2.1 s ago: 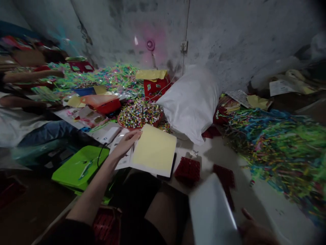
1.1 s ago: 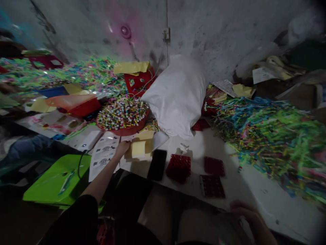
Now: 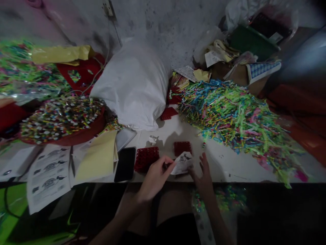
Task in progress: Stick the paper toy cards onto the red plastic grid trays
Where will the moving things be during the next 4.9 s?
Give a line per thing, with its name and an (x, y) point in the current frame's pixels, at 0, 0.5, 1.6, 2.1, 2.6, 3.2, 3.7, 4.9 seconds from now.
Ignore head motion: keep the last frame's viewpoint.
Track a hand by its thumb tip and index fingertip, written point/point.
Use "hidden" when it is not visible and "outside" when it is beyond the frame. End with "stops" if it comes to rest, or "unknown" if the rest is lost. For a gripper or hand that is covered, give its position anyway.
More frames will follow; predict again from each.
white printed toy card: (182, 163) (187, 150) (183, 147) (183, 148) (182, 147) (182, 147) (182, 146) (184, 160)
red plastic grid tray: (182, 147) (182, 147) hidden hidden (182, 150) (182, 150) (182, 149) (182, 158)
left hand: (176, 163)/(173, 166) (177, 146)/(176, 151) (173, 145)/(173, 149) (172, 146)/(172, 149) (178, 150)/(172, 148) (173, 149)/(173, 149) (173, 145)/(172, 147) (168, 152)/(181, 152)
right hand: (189, 167)/(203, 153) (200, 150)/(199, 153) (191, 144)/(192, 148) (192, 146)/(192, 148) (189, 150)/(191, 148) (189, 150)/(191, 146) (190, 147)/(190, 148) (195, 152)/(187, 156)

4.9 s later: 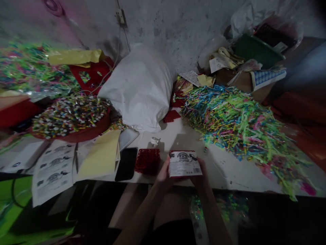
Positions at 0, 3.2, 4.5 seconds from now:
white printed toy card: (184, 164) (162, 191) (184, 170)
red plastic grid tray: (183, 161) (161, 187) (181, 171)
left hand: (170, 155)/(182, 156) (146, 178)/(157, 176) (161, 208)/(169, 209)
right hand: (196, 157)/(188, 160) (171, 177)/(172, 173) (182, 181)/(186, 167)

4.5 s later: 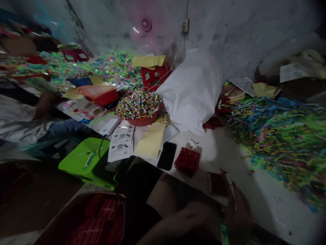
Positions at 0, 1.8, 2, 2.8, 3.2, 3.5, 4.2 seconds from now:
yellow-backed sticker sheets: (150, 142) hidden (146, 191) (240, 163) (228, 142) (223, 142) (225, 147)
right hand: (228, 196)/(232, 183) (186, 186)/(179, 183) (182, 185)/(173, 184) unknown

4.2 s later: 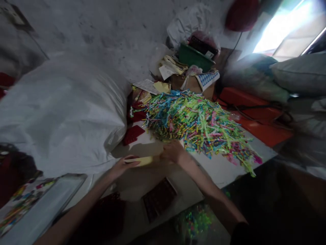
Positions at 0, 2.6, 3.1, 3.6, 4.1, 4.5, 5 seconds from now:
yellow-backed sticker sheets: (145, 161) (125, 157) stops
red plastic grid tray: (106, 214) (106, 214) (100, 220) (121, 194) (140, 196) (162, 162) (157, 168)
red plastic grid tray: hidden hidden hidden outside (120, 210) (136, 181) (139, 177)
left hand: (139, 162)/(139, 160) outside outside outside (140, 230)/(133, 186) (137, 198)/(139, 173) (140, 191)/(142, 169)

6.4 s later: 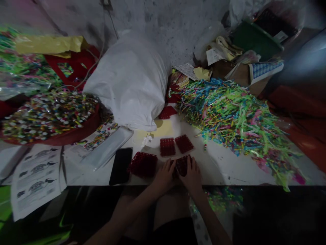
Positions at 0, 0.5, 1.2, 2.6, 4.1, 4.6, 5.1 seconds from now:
red grid tray with card backing: (185, 166) (187, 168) (193, 166) (230, 168) stops
red plastic grid tray: (184, 144) (184, 144) (184, 144) (184, 144) (185, 154) stops
red plastic grid tray: (168, 146) (168, 146) (168, 146) (168, 146) (169, 157) stops
left hand: (177, 182)/(175, 161) (180, 176)/(177, 158) (182, 181)/(178, 161) (80, 163)/(82, 153) unknown
right hand: (180, 171)/(189, 156) (182, 173)/(191, 158) (191, 172)/(202, 157) unknown

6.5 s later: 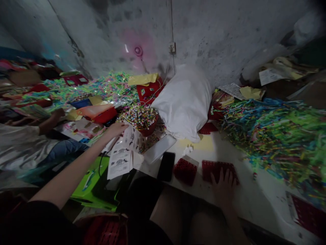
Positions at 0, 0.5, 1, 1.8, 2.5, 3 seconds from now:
sheet of printed toy cards: (130, 140) (120, 135) (173, 201) (203, 189) (192, 205) (195, 209)
left hand: (130, 126)/(128, 130) (117, 120)/(116, 124) (149, 208)/(154, 212) (192, 203)/(194, 210) (192, 213)/(202, 216) (197, 214)/(197, 227)
right hand: (213, 174)/(223, 169) (212, 174)/(221, 167) (207, 172)/(209, 160) (192, 203)/(189, 192) (194, 208)/(187, 200) (195, 208)/(194, 209)

